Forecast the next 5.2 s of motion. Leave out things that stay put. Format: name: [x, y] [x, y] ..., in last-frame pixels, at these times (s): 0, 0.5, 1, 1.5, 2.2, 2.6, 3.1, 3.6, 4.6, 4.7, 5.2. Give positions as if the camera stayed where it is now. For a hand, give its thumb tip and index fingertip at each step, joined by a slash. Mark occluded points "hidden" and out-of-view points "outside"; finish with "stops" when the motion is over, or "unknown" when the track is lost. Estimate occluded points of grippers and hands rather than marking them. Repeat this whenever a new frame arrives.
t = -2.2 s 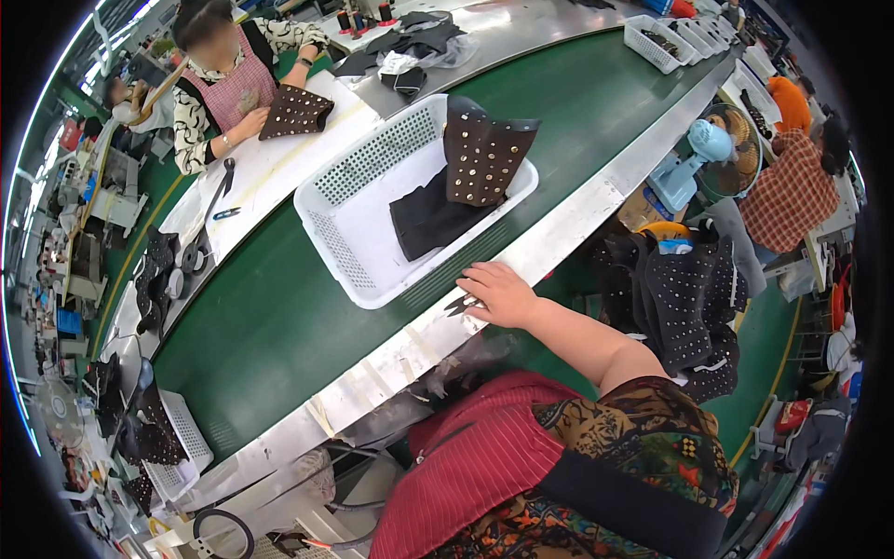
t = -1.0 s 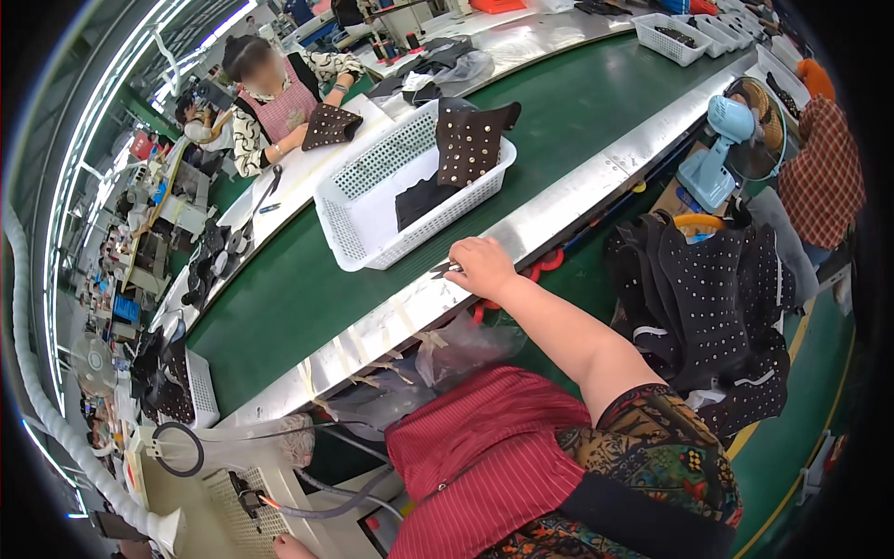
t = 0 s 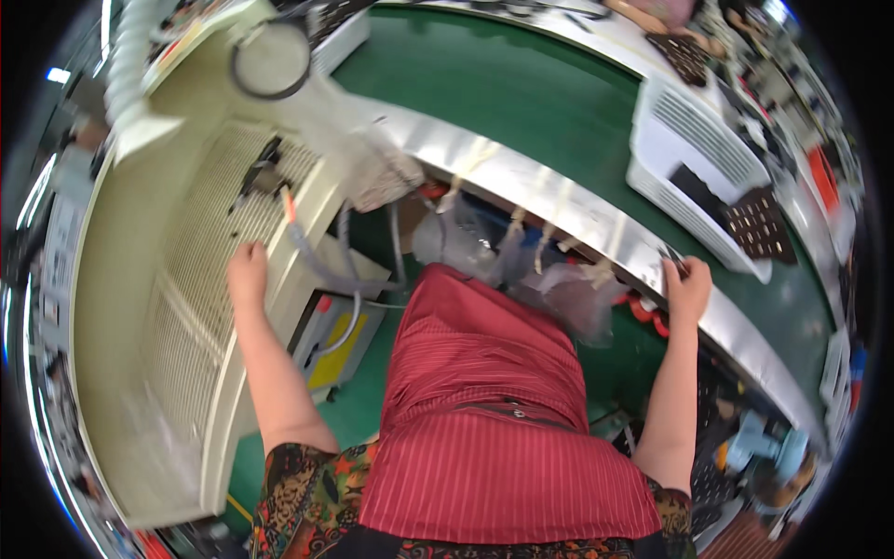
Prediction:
orange-handled thread snips: [679, 264] [674, 262] [674, 262] [677, 262] [629, 286] [631, 322] [631, 361] [698, 368] hidden hidden [660, 368]
thin black tape strip: hidden hidden [380, 165] [357, 180] [506, 227] [444, 251] [510, 315] [505, 342] [535, 327] [543, 327] [513, 307]
left hand: [258, 243]/[256, 246] [263, 235]/[258, 224] [322, 104]/[293, 102] [347, 152]/[362, 151] [546, 295]/[551, 295] [478, 258]/[497, 263] [266, 193]/[281, 194] [159, 229]/[160, 236] [524, 340]/[520, 348] [517, 330]/[511, 338] [358, 262]/[361, 279]
right hand: [668, 262]/[683, 265] [661, 262]/[676, 265] [661, 262]/[675, 264] [666, 261]/[679, 258] [619, 281]/[610, 273] [497, 321]/[474, 305] [609, 360]/[615, 355] [691, 367]/[695, 363] [589, 361]/[595, 347] [600, 361]/[605, 349] [631, 358]/[636, 349]

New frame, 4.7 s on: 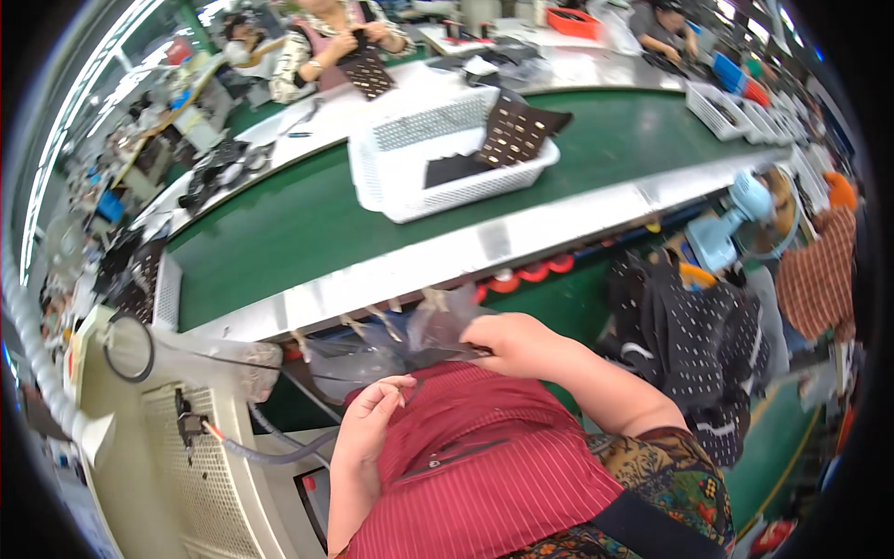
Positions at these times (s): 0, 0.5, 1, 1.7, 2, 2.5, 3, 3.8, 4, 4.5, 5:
orange-handled thread snips: hidden [503, 318] [514, 298] [537, 255] [544, 263] [583, 244] [583, 256] [615, 279] [603, 270] [557, 239] [525, 219]
thin black tape strip: [430, 372] [390, 381] [389, 370] [443, 356] [488, 290] [491, 280] [445, 291] [376, 431] [393, 418] [439, 388] [414, 362]
left hand: [392, 395]/[398, 403] [266, 436]/[278, 445] [257, 460]/[266, 466] [410, 389]/[400, 356] [471, 341]/[465, 306] [433, 322]/[438, 314] [327, 309]/[332, 289] [121, 494]/[114, 484] [162, 421]/[150, 406] [410, 347]/[410, 317] [433, 349]/[433, 319]
right hand: [474, 357]/[470, 346] [487, 333]/[488, 323] [524, 282]/[526, 283] [518, 235]/[501, 255] [522, 242]/[501, 262] [574, 227]/[536, 236] [568, 262]/[569, 284] [615, 255]/[617, 262] [590, 262]/[590, 264] [553, 248]/[556, 232] [524, 224]/[528, 211]

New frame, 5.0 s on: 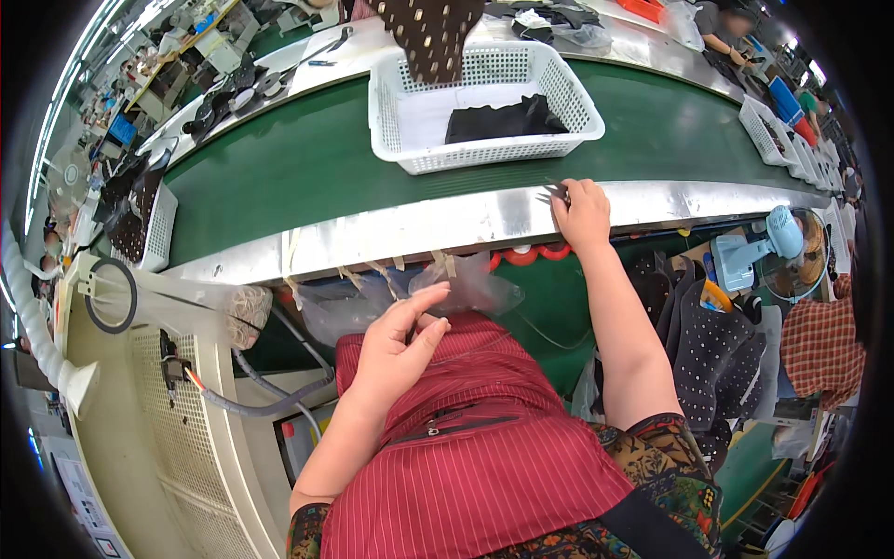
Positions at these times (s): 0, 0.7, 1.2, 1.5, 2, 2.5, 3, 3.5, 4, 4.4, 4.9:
thin black tape strip: [413, 330] hidden hidden hidden [486, 311] [506, 334] [483, 319] [524, 374] [524, 366] [524, 359] [524, 350]
black studded boot upper with white strips: hidden [691, 463] [691, 463] [691, 463] [691, 463] [691, 463] [691, 463] [691, 463] [689, 458] [691, 458] [686, 497]
left hand: [437, 327]/[442, 294] [464, 315]/[471, 294] [480, 293]/[489, 271] [477, 300]/[485, 277] [508, 375]/[529, 356] [512, 376]/[528, 360] [497, 374]/[512, 366] [506, 364]/[512, 362] [471, 308]/[477, 300] [483, 314]/[490, 305] [487, 326]/[495, 318]
right hand: [560, 199]/[567, 186] [547, 201]/[561, 190] [544, 203]/[558, 189] [559, 204]/[574, 177] [519, 309]/[492, 313] [513, 314]/[488, 328] [552, 311]/[553, 286] [613, 419]/[620, 408] [700, 475]/[708, 483] [690, 482]/[698, 483] [728, 493]/[735, 489]

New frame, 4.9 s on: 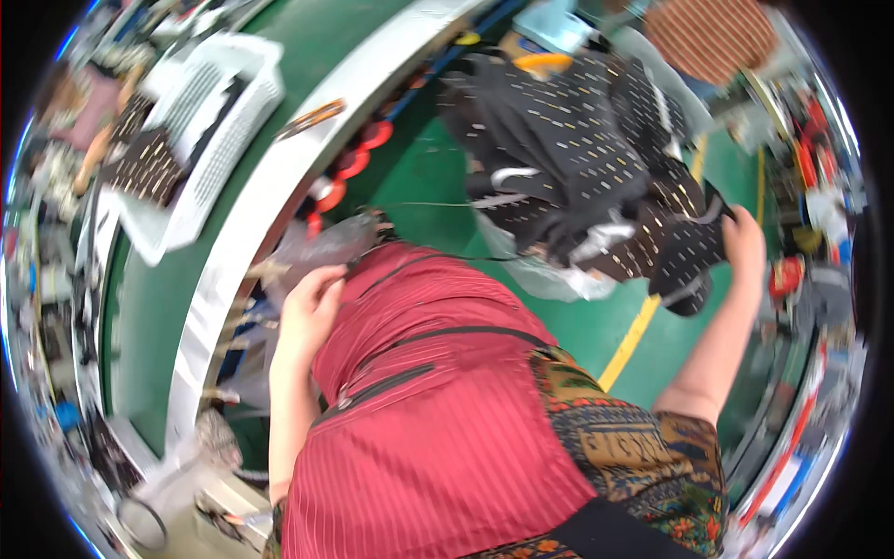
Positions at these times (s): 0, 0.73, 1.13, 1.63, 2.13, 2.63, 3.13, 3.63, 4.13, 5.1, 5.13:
thin black tape strip: [419, 259] hidden hidden [391, 285] [376, 287] [373, 285] [328, 294] [293, 311] [319, 344] [261, 381] [263, 379]
black studded boot upper with white strips: [691, 249] [242, 267] [262, 261] [268, 257] [269, 262] [268, 252] [261, 256] stops
left hand: [338, 285]/[339, 271] [179, 316]/[172, 283] [246, 259]/[227, 235] [253, 256]/[233, 231] [250, 253]/[231, 228] [247, 253]/[220, 232] [297, 289]/[278, 253] [247, 362]/[254, 361] [313, 362]/[280, 321] [167, 514]/[171, 514] [171, 521]/[175, 521]
right hand: [729, 216]/[733, 207] [237, 195]/[235, 182] [257, 239]/[263, 223] [388, 240]/[383, 229] [386, 282]/[385, 266] [400, 261]/[403, 258] [330, 294]/[330, 288] [339, 276]/[340, 268] [325, 340]/[326, 332] [433, 183]/[434, 190] [439, 185]/[441, 191]

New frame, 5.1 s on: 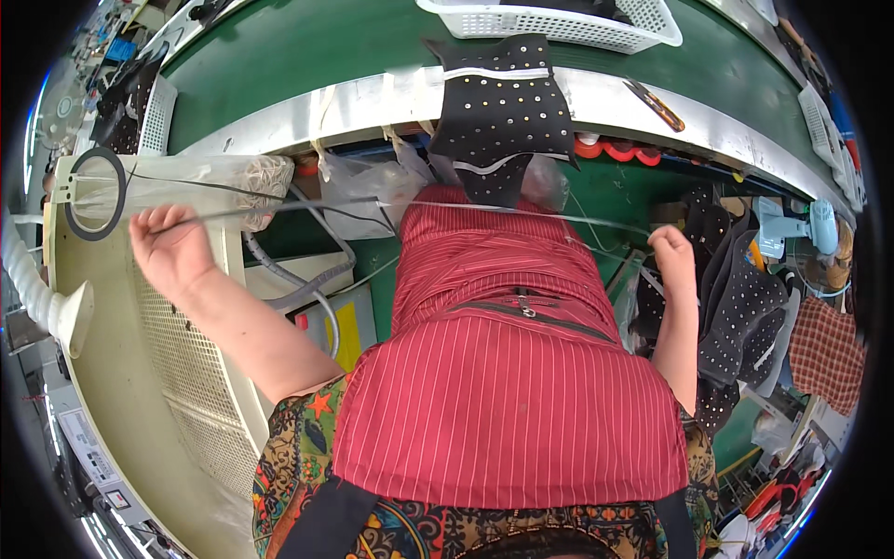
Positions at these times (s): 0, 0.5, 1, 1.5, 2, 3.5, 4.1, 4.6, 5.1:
thin black tape strip: [419, 204] [468, 244] [534, 172] [637, 261] hidden [606, 250] [462, 84] [460, 96] [483, 98]
black studded boot upper with white strips: [500, 119] [500, 119] [500, 119] [511, 119] [519, 137] [522, 132] [500, 131] stops
left hand: [134, 220]/[139, 223] [369, 137]/[383, 115] [509, 189]/[524, 176] [481, 110]/[483, 85] [494, 141]/[498, 112] [491, 133]/[481, 95] [468, 134]/[462, 99] stops
right hand: [655, 239]/[651, 243] [600, 215]/[593, 209] [567, 135]/[535, 134] [722, 277]/[702, 277] [556, 125]/[560, 119] [676, 300]/[658, 287] [470, 81]/[473, 89] [464, 87]/[475, 92] [510, 96]/[520, 104]

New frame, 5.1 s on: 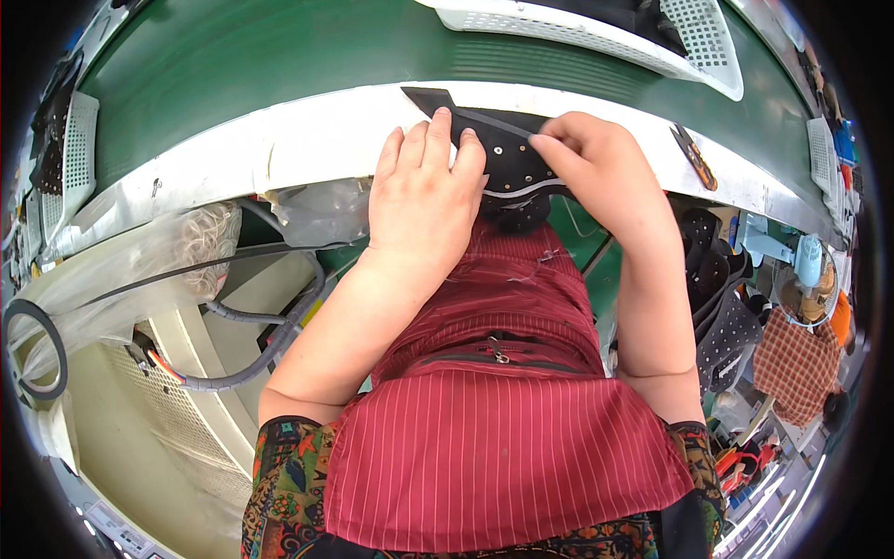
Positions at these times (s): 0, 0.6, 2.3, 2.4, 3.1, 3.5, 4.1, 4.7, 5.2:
thin black tape strip: [496, 124] [518, 119] [524, 132] [523, 132] [520, 137] [524, 134] [538, 132] [516, 135] [506, 136]
black studded boot upper with white strips: [506, 161] [519, 158] [537, 162] [542, 162] [534, 166] [528, 168] [535, 166] [517, 170] [556, 172]
left hand: [473, 180]/[469, 135] [476, 181]/[466, 115] [513, 212]/[538, 150] [513, 212]/[538, 151] [492, 216]/[515, 148] [491, 217]/[497, 140] [487, 208]/[525, 138] [471, 220]/[474, 137] [537, 216]/[557, 151]
right hand: [542, 143]/[549, 146] [576, 124]/[579, 132] [577, 139]/[576, 144] [579, 136]/[577, 142] [573, 132]/[572, 139] [572, 131]/[572, 134] [565, 132]/[574, 134] [567, 132]/[572, 131] [568, 133]/[570, 128]

